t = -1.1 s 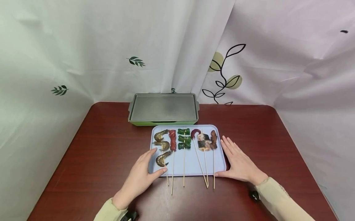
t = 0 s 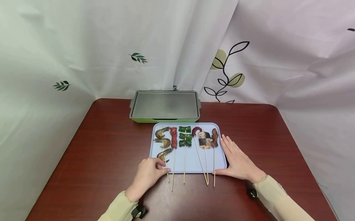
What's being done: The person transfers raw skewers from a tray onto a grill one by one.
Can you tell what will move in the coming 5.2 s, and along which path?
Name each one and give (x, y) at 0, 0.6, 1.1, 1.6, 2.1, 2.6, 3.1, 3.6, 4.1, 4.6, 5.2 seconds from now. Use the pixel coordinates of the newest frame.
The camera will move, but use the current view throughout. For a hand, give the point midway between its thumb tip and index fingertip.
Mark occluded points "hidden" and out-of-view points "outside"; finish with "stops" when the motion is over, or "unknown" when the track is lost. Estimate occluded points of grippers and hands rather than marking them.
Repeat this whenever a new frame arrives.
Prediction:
shrimp skewer: (164, 145) (163, 144) (162, 143) (164, 142) (164, 133) (154, 116) (142, 103) (141, 105) stops
left hand: (164, 170) (161, 168) (157, 167) (156, 168) (155, 163) (147, 144) (137, 123) (135, 122) (128, 118) (133, 120) (149, 136)

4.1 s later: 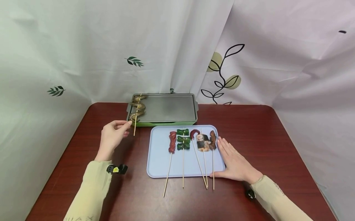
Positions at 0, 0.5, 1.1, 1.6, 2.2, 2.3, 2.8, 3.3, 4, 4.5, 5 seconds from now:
red meat skewer: (172, 147) (172, 147) (172, 147) (172, 147) (172, 147) (172, 147) (172, 147) (172, 148) (171, 149) (170, 147) (168, 141)
left hand: (126, 122) (131, 123) (147, 140) (158, 155) (164, 166) (165, 167) (167, 168) (167, 169) (164, 173) (162, 171) (160, 167)

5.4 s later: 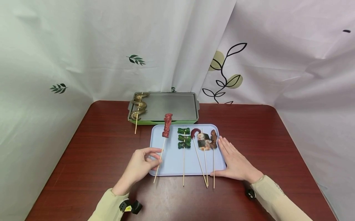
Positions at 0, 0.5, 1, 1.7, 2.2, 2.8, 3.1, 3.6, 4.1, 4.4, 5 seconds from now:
red meat skewer: (166, 131) (163, 119) (156, 101) (152, 95) (152, 101) (151, 105) stops
left hand: (159, 158) (156, 146) (150, 127) (147, 116) (148, 119) (146, 122) (146, 122) (146, 121) (145, 115) (150, 118) (157, 125)

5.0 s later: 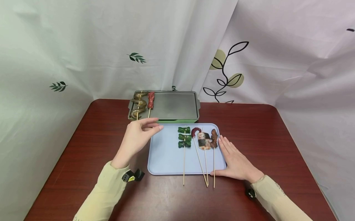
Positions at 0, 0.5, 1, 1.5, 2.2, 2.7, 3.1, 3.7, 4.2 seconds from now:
left hand: (157, 124) (165, 135) (170, 145) (178, 155) (184, 163) (183, 165) stops

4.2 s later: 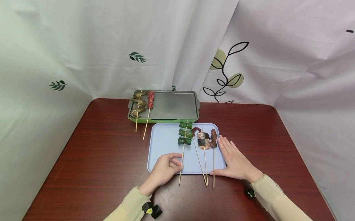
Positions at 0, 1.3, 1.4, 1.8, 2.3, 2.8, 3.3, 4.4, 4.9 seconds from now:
green pepper skewer: (185, 136) (177, 114) (175, 110) (166, 96) (163, 97) (162, 102) stops
left hand: (181, 163) (170, 143) (169, 139) (161, 124) (158, 119) (157, 121) (154, 121) (154, 115) (162, 128)

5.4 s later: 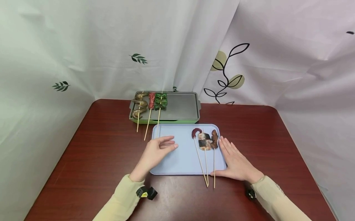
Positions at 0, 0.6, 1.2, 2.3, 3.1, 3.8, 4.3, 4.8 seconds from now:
octopus tentacle skewer: (194, 137) (194, 137) (194, 137) (194, 137) (191, 132) (186, 117) (185, 105) (177, 87)
left hand: (173, 143) (189, 159) (199, 161) (199, 162) (188, 162) (180, 152) (178, 140) (173, 120)

